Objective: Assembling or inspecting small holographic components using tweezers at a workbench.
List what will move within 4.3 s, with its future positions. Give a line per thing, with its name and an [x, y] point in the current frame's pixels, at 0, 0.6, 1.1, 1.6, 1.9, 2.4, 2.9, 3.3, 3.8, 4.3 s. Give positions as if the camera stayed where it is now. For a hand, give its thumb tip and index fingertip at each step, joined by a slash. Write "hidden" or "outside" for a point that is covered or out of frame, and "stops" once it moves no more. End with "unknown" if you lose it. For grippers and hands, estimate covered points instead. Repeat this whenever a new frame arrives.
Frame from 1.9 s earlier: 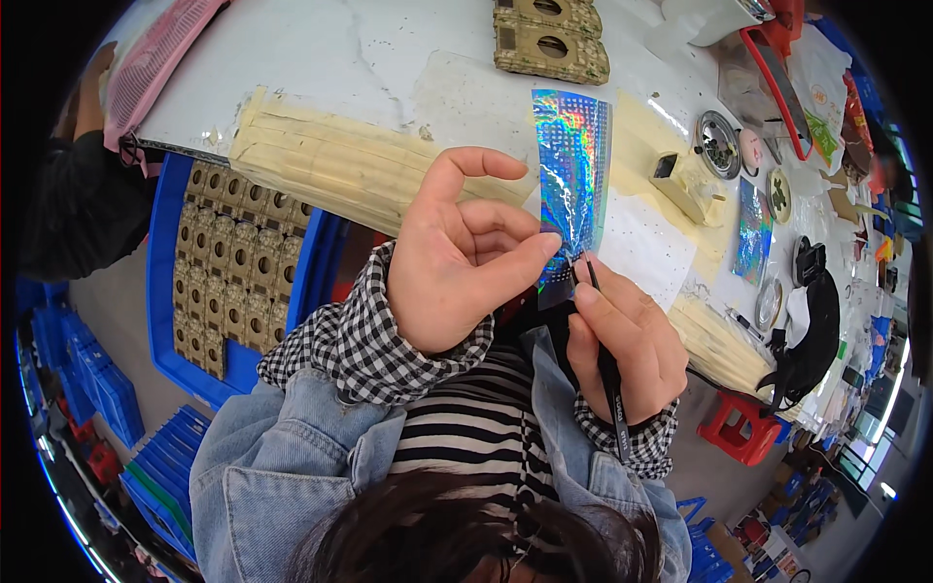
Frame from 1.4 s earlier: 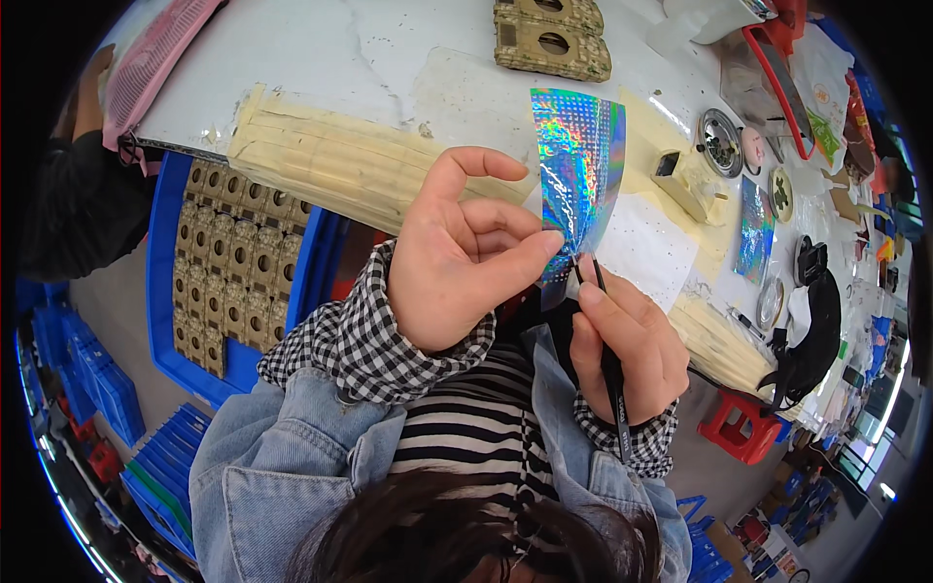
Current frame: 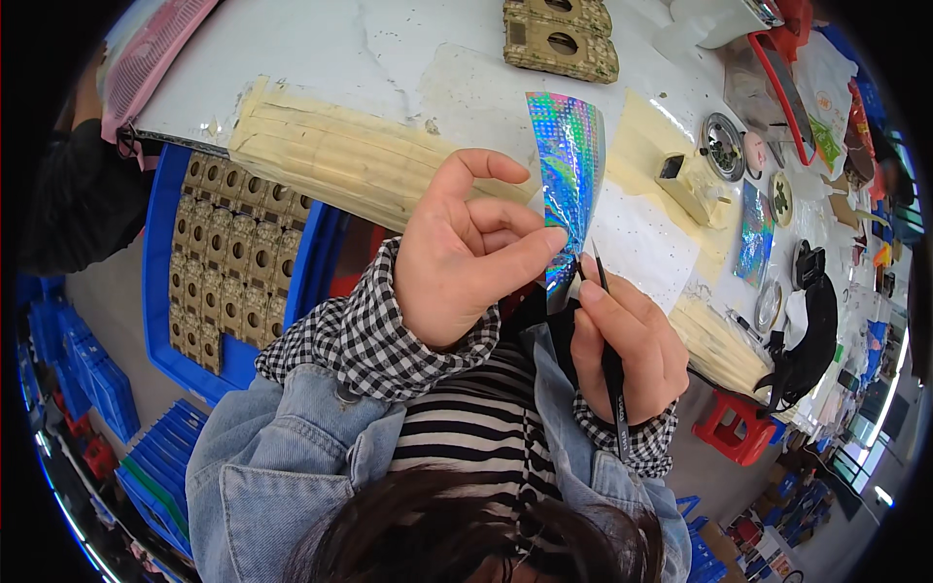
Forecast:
holographic sticker sheet: [567, 189] [563, 187] [568, 189] [573, 184] [571, 184] [567, 190] [578, 193] [575, 188] [576, 189] [529, 152]
black tweezers: [612, 361] [609, 361] [601, 359] [589, 358] [587, 358] [600, 360] [608, 362] [600, 360] [606, 361] [620, 346]
left hand: [554, 238]/[517, 176] [552, 245]/[512, 177] [551, 239]/[518, 183] [544, 232]/[511, 181] [546, 230]/[513, 179] [546, 236]/[513, 180] [543, 234]/[511, 180] [547, 235]/[512, 181] [547, 235]/[511, 181] [474, 174]/[438, 131]
right hand: [574, 306]/[586, 281] [574, 309]/[586, 282] [564, 311]/[580, 281] [554, 307]/[570, 270] [553, 307]/[564, 272] [560, 308]/[570, 274] [565, 311]/[578, 277] [560, 307]/[575, 272] [564, 307]/[578, 271] [583, 298]/[597, 266]

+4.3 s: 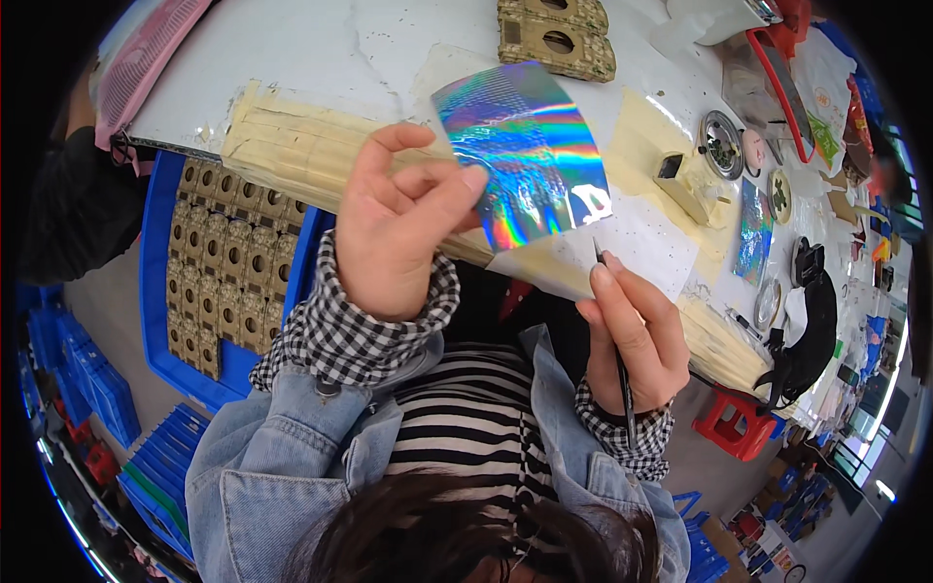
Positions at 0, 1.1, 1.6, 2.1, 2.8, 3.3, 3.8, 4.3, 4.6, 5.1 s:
holographic sticker sheet: [525, 154] [509, 154] [510, 157] [504, 159] [565, 201] [589, 207] [587, 199] [581, 199] [572, 200] [557, 192]
black tweezers: [618, 350] [636, 337] [596, 316] [598, 329] [642, 359] [623, 359] [618, 358] [616, 357] stops
left hand: [469, 179]/[432, 135] [452, 178]/[418, 127] [450, 182]/[419, 123] [451, 183]/[414, 129] [536, 238]/[502, 162] [553, 258]/[529, 169] [549, 253]/[523, 173] [549, 253]/[520, 173] [547, 252]/[519, 177] [547, 251]/[519, 186]
right hand: [581, 302]/[595, 271] [603, 305]/[616, 277] [583, 288]/[585, 261] [585, 311]/[588, 285] [599, 353]/[626, 292] [587, 317]/[610, 279] [581, 313]/[603, 274] [580, 310]/[600, 275] [579, 307]/[596, 270] [582, 303]/[598, 266]

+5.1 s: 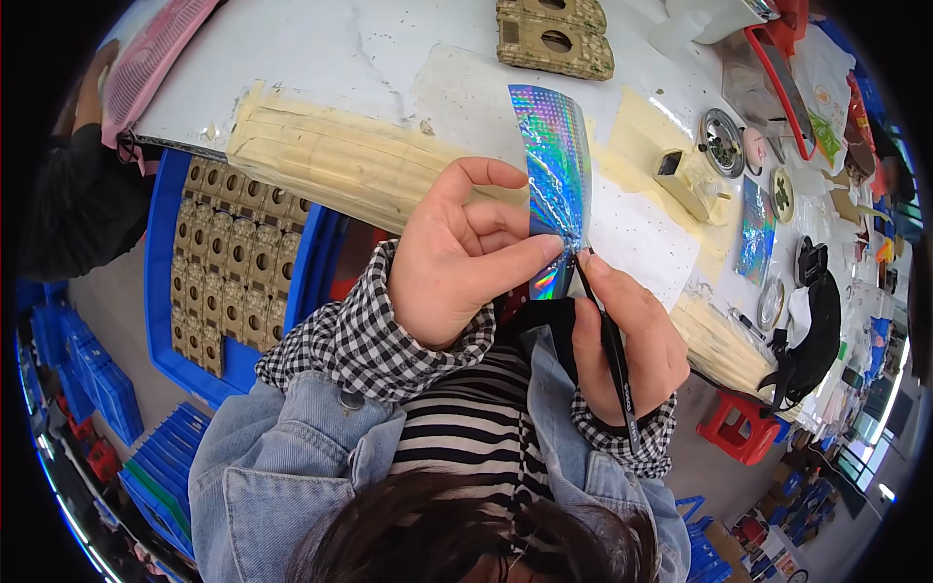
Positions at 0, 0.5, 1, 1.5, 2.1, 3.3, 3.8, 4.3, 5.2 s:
holographic sticker sheet: [555, 187] [553, 186] [562, 185] [563, 184] [566, 182] [484, 123] [492, 146] [485, 153] [605, 279]
black tweezers: [611, 347] [609, 349] [597, 354] [602, 357] [597, 357] [601, 322] [592, 321] [623, 320] [635, 420]
left hand: [546, 245]/[518, 183] [548, 242]/[519, 186] [545, 245]/[524, 186] [545, 244]/[524, 184] [543, 241]/[520, 184] [445, 168]/[419, 123] [436, 169]/[417, 123] [432, 176]/[410, 130] [573, 318]/[547, 225]
right hand: [582, 299]/[596, 259] [577, 301]/[595, 259] [565, 305]/[586, 269] [562, 313]/[586, 274] [558, 309]/[580, 272] [577, 280]/[590, 250] [581, 282]/[578, 257] [595, 291]/[604, 280] [581, 398]/[629, 352]

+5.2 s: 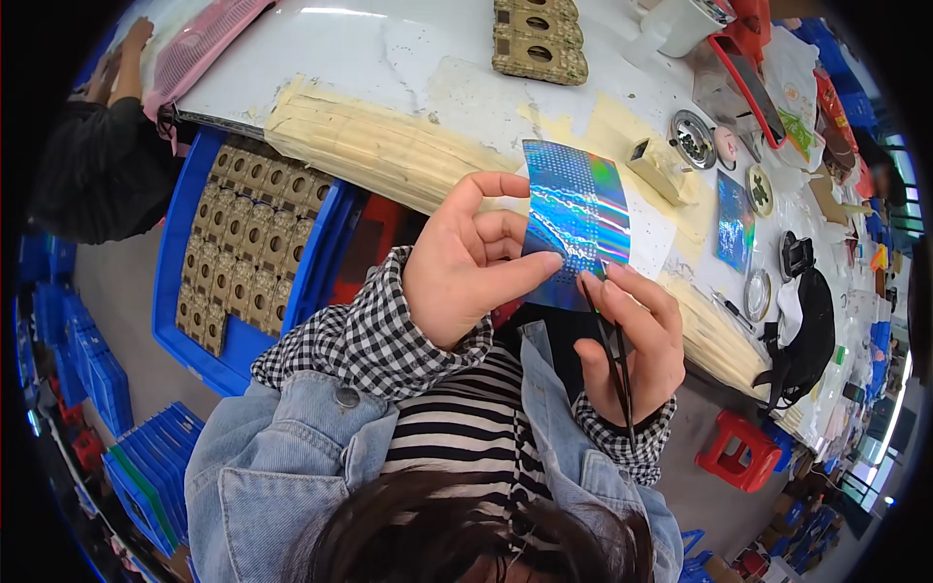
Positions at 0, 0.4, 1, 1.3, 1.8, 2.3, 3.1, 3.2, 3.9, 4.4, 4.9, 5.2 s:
holographic sticker sheet: [576, 223] [598, 199] [592, 185] [581, 183] [569, 178] [564, 179] stops
black tweezers: [617, 356] [630, 329] [633, 318] [628, 317] [611, 308] stops
left hand: [550, 260]/[527, 189] [563, 238]/[543, 178] [569, 231]/[547, 176] [570, 229]/[547, 175] [562, 216]/[546, 178] [559, 215]/[541, 175] stops
right hand: [563, 340]/[602, 282] [581, 299]/[610, 251] [586, 282]/[611, 240] [586, 276]/[605, 238] [571, 270]/[595, 226] [570, 268]/[590, 225] [567, 268]/[585, 227] stops

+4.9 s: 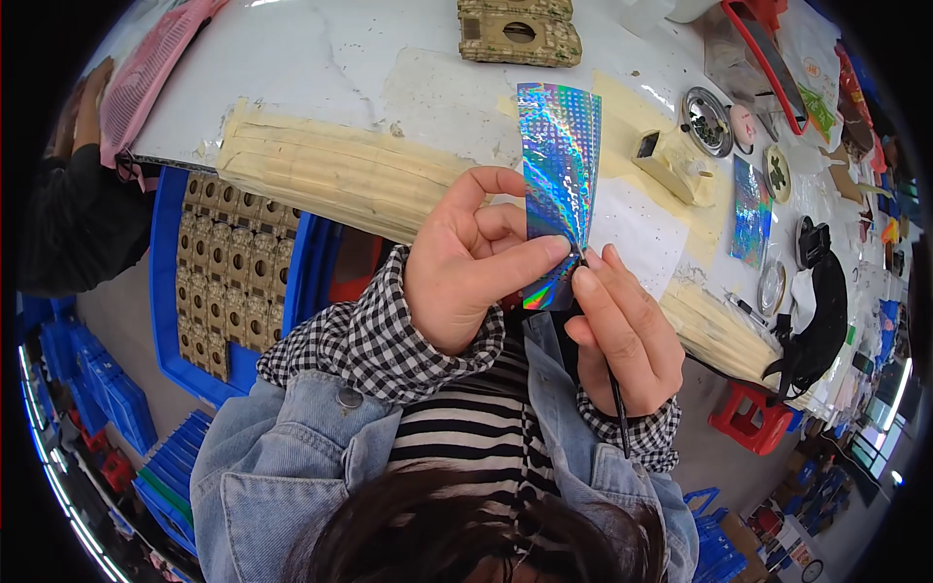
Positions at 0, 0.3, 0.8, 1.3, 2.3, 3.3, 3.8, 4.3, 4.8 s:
holographic sticker sheet: [558, 191] [556, 192] [553, 192] [552, 192] [436, 107] [484, 138] [543, 186] stops
black tweezers: [608, 359] [609, 359] [604, 359] [607, 360] [604, 322] [635, 328] [603, 352] [596, 348] [594, 346]
left hand: [554, 243]/[529, 188] [554, 243]/[529, 188] [550, 245]/[526, 191] [548, 244]/[523, 190] [418, 145]/[397, 106] [457, 175]/[433, 131] [538, 241]/[519, 162] [532, 247]/[526, 164] [539, 250]/[517, 166]
right hand: [558, 317]/[580, 270] [558, 318]/[580, 268] [549, 319]/[576, 267] [555, 320]/[576, 268] [569, 282]/[582, 247] [605, 298]/[610, 261] [565, 296]/[565, 279] [561, 285]/[564, 262] [560, 292]/[560, 265]

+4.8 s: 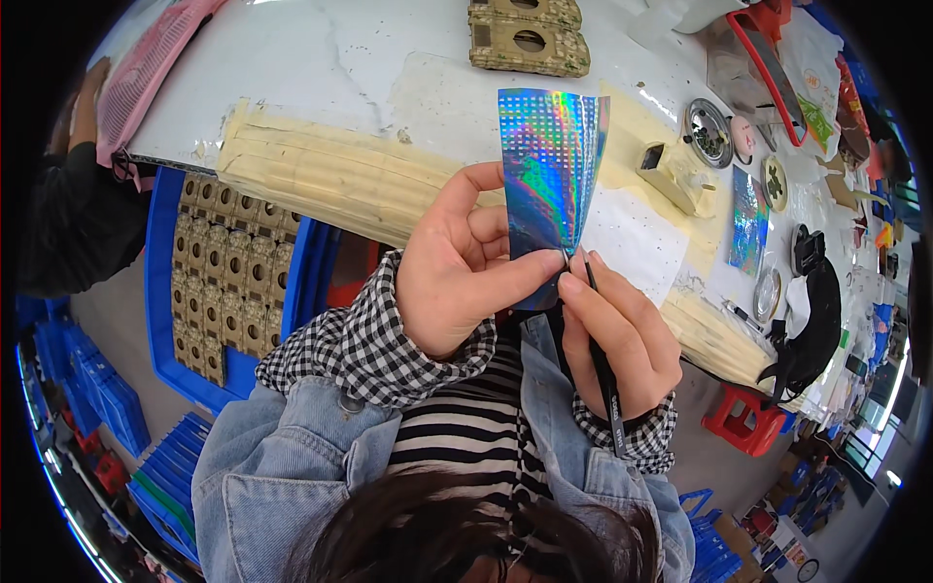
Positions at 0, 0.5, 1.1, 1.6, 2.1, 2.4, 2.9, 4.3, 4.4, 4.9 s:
holographic sticker sheet: [550, 194] [548, 195] [555, 194] [573, 193] [581, 243] [574, 246] [550, 232] [554, 219] stops
black tweezers: [601, 356] [603, 357] [618, 356] [646, 369] [639, 405] [628, 411] [614, 386] [617, 373] [617, 373] [621, 367]
right hand: [567, 302]/[570, 277] [572, 305]/[573, 279] [580, 308]/[586, 281] [602, 326]/[622, 295] [598, 351]/[617, 328] [588, 354]/[600, 333] [578, 328]/[583, 309] [582, 314]/[590, 293] [582, 312]/[592, 292] [582, 306]/[592, 284]

